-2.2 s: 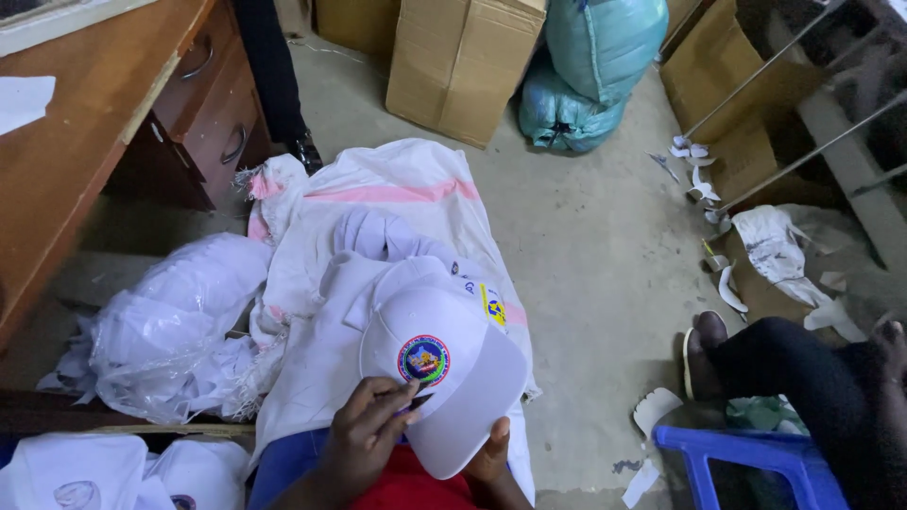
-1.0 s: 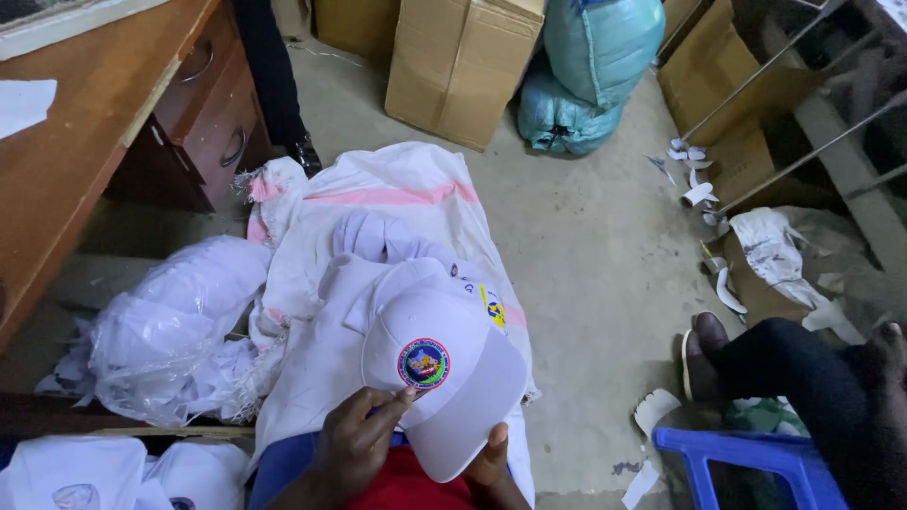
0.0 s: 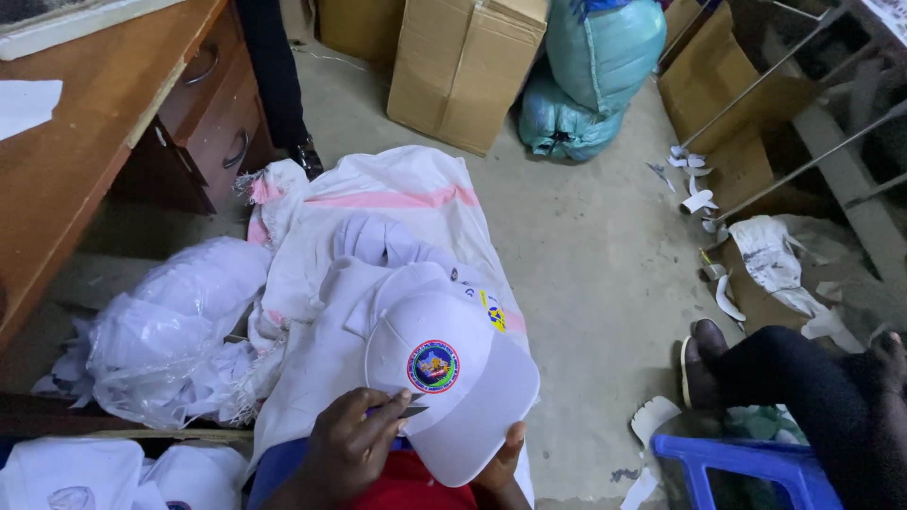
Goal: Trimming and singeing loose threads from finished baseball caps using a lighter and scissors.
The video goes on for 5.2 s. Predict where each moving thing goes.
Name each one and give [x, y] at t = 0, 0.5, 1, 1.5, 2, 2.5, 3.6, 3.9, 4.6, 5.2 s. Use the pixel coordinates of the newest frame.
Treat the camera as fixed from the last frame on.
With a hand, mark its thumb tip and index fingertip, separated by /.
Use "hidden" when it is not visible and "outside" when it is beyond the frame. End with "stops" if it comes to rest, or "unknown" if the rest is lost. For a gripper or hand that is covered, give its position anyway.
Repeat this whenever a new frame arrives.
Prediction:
small thread snips with black blades: [402, 408] [404, 411] [405, 410] [408, 406] [412, 407] [415, 410] [400, 499] [348, 373] [391, 409] [393, 417]
left hand: [398, 423]/[407, 396] [401, 426]/[410, 395] [400, 425]/[414, 398] [401, 423]/[412, 394] [406, 422]/[416, 396] [410, 427]/[421, 395] [425, 503]/[447, 477] [350, 378]/[360, 323] [395, 425]/[400, 384] [394, 432]/[403, 390]
right hand: [510, 434]/[496, 396] [515, 438]/[493, 392] [519, 434]/[495, 390] [518, 437]/[497, 392] [518, 438]/[495, 392] [513, 444]/[487, 396] [534, 432]/[495, 392] [529, 416]/[499, 383] [533, 420]/[506, 392] [537, 414]/[511, 386]

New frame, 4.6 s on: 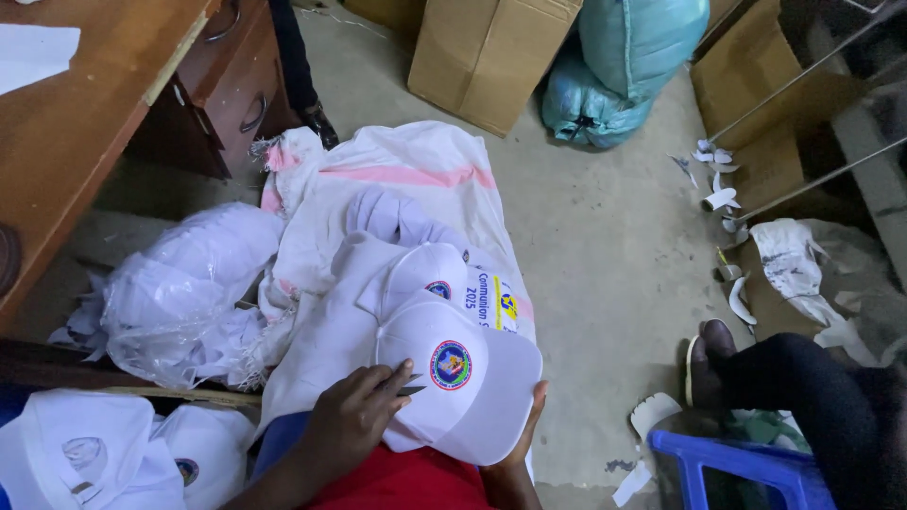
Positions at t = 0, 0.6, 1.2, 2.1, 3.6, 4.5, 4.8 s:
white baseball cap with round logo: [455, 377] [455, 378] [461, 382] [461, 381] [464, 389] stops
small thread snips with black blades: [400, 388] [400, 397] [402, 393] [404, 388] [394, 388] [396, 386] [383, 375]
left hand: [402, 404]/[410, 365] [401, 411]/[412, 371] [403, 408]/[412, 367] [402, 406]/[413, 366] [389, 402]/[399, 364] [394, 404]/[401, 365] [380, 393]/[394, 358]
right hand: [539, 410]/[512, 379] [544, 404]/[519, 374] [546, 413]/[517, 379] [546, 412]/[521, 375] [542, 431]/[531, 395] stops

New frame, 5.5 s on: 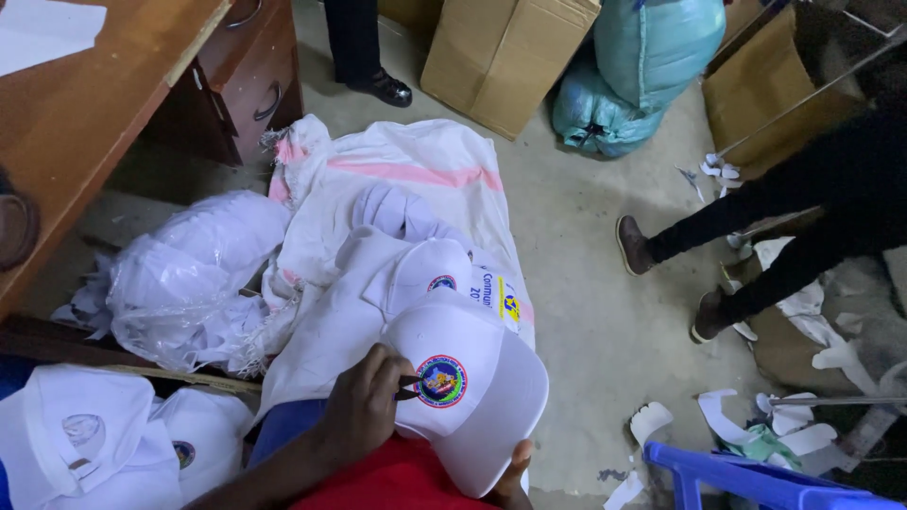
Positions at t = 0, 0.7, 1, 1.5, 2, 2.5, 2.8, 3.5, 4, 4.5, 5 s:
small thread snips with black blades: [402, 388] [401, 406] [401, 387] [390, 388] [428, 420] [394, 372] [398, 381] stops
left hand: [400, 387]/[411, 374] [400, 398]/[416, 376] [403, 390]/[412, 378] [398, 392]/[410, 369] [417, 406]/[427, 397] [402, 389]/[406, 334] [401, 397]/[411, 349] [406, 399]/[413, 356] [398, 398]/[410, 357] [400, 401]/[411, 361] [396, 394]/[410, 361]
right hand: [527, 449]/[482, 388] [522, 439]/[502, 395] [518, 436]/[496, 395] [527, 429]/[507, 394] [520, 436]/[498, 390] [544, 420]/[518, 382] [546, 419]/[520, 382] [547, 422]/[519, 385] [529, 433]/[512, 410] [538, 431]/[513, 397] [532, 432]/[514, 393]

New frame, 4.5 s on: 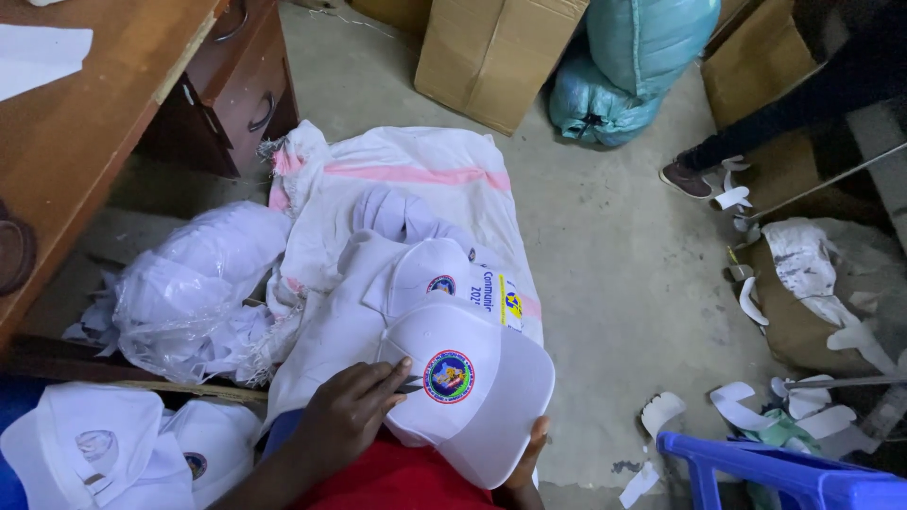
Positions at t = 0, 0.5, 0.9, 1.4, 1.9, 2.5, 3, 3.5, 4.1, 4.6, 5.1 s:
white baseball cap with round logo: [462, 391] [461, 390] [459, 387] [456, 385] [455, 387] [459, 385] [467, 379] [470, 379] stops
small thread snips with black blades: [401, 385] [400, 383] [407, 396] [405, 405] [404, 403] [405, 403] [417, 402] stops
left hand: [399, 404]/[408, 363] [395, 397]/[408, 363] [408, 407]/[422, 376] [401, 411]/[417, 389] [392, 412]/[413, 393] [401, 416]/[417, 393] [414, 418]/[426, 390] [419, 418]/[429, 388] stops
right hand: [541, 428]/[516, 395] [535, 430]/[516, 391] [536, 424]/[512, 385] [526, 414]/[506, 404] [531, 416]/[501, 384] [542, 409]/[513, 378] [552, 417]/[507, 393] [551, 426]/[527, 383] [554, 428]/[535, 384] [549, 436]/[533, 388] [555, 429]/[536, 382]

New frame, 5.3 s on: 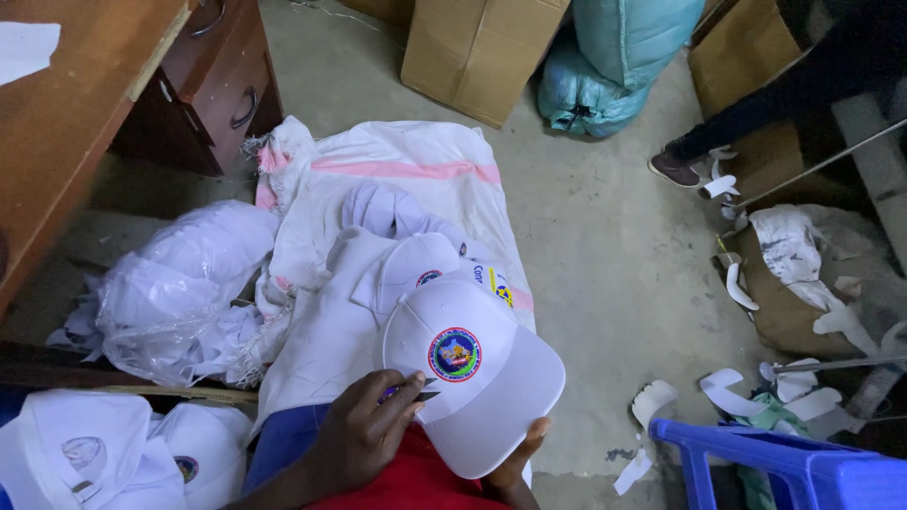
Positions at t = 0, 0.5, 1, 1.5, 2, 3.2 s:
small thread snips with black blades: [411, 392] [410, 391] [412, 392] [425, 404] [411, 391] [412, 390]
left hand: [416, 410]/[421, 376] [413, 409]/[422, 375] [416, 410]/[420, 377] [416, 419]/[433, 392] [415, 405]/[418, 376] [416, 407]/[421, 374]

